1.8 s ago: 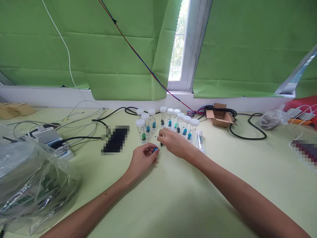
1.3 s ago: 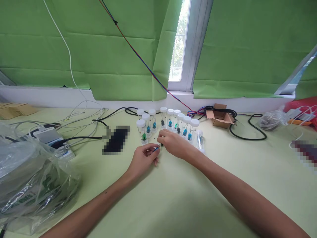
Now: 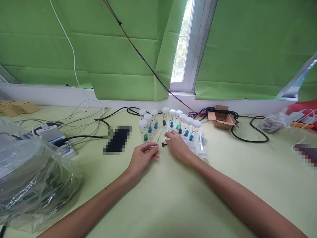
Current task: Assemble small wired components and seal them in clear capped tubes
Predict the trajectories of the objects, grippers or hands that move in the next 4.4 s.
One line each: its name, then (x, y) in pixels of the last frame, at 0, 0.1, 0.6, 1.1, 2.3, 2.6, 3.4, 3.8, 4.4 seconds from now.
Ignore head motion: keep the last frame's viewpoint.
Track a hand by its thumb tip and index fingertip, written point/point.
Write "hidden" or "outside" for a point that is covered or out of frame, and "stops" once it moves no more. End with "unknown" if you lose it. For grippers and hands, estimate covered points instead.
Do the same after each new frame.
right hand: (167, 139)/(164, 137) (167, 141)/(164, 139) (171, 143)/(167, 145) (169, 144)/(167, 145) (160, 140)/(161, 133) (162, 137)/(166, 130) (159, 142)/(157, 141) (159, 143)/(157, 142) (158, 144)/(153, 143)

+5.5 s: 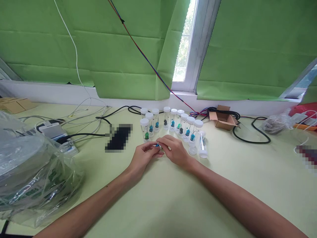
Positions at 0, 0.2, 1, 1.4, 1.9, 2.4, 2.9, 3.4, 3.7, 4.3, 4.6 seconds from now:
right hand: (161, 143)/(155, 145) (162, 144)/(156, 145) (162, 144)/(156, 145) (161, 145)/(155, 140) (167, 148)/(163, 141) (169, 149)/(166, 148) (168, 148)/(167, 154) (170, 144)/(171, 152) (170, 143)/(171, 150) (169, 148)/(167, 146) (170, 149)/(168, 149)

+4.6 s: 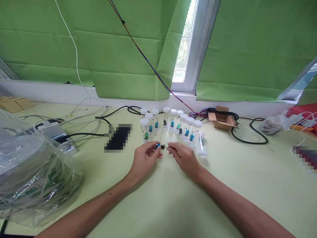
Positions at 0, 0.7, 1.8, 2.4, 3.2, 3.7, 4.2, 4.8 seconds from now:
right hand: (170, 149)/(167, 149) (167, 147)/(169, 155) (167, 151)/(163, 150) (167, 150)/(167, 156) (169, 145)/(169, 150) (169, 150)/(165, 149) (168, 151)/(167, 153) (167, 147)/(168, 155)

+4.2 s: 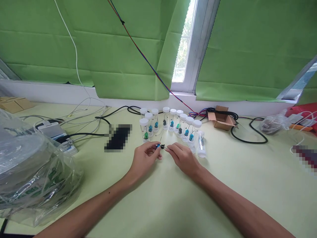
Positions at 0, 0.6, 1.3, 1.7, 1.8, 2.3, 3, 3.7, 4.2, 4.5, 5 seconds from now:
blue wired component: (158, 145) (158, 146) (159, 146) (159, 147) (159, 147) (159, 147) (158, 148) (163, 152) stops
thin white stick: (165, 148) (165, 147) (166, 147) (166, 147) (166, 147) (167, 147) (168, 149) stops
left hand: (162, 147)/(162, 144) (162, 147)/(161, 145) (164, 148)/(161, 145) (165, 149)/(164, 144) (165, 149)/(164, 145) (164, 148)/(164, 149) (165, 149)/(164, 149) (169, 154)/(169, 154) (169, 151)/(167, 152) stops
right hand: (168, 150)/(167, 153) (166, 147)/(167, 155) (167, 145)/(169, 150) (168, 145)/(170, 150) (168, 145)/(170, 150) (168, 144)/(170, 148) (171, 148)/(169, 152) (174, 147)/(176, 156) (174, 149)/(173, 152) (175, 150)/(173, 148) (175, 149)/(175, 157)

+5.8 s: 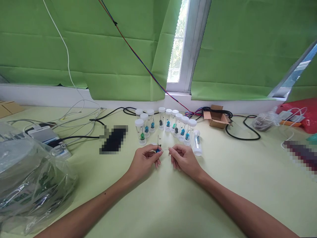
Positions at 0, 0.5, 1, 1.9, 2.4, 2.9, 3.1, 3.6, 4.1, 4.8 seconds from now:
right hand: (169, 148)/(171, 157) (169, 152)/(166, 150) (170, 149)/(169, 156) (170, 150)/(168, 148) (171, 149)/(169, 153) (168, 149)/(169, 157) (168, 148)/(168, 155) (168, 150)/(168, 150) (169, 152)/(166, 150) (169, 149)/(170, 155)

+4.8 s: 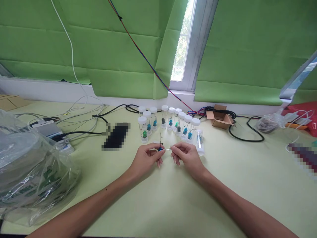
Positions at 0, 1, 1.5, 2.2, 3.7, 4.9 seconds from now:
left hand: (167, 151)/(166, 151) (166, 150)/(165, 150) (167, 150)/(165, 151) (168, 151)/(166, 150) (167, 151)/(166, 151) (163, 145)/(161, 142)
right hand: (171, 147)/(172, 153) (171, 149)/(169, 147) (173, 149)/(169, 152) (172, 148)/(172, 157) stops

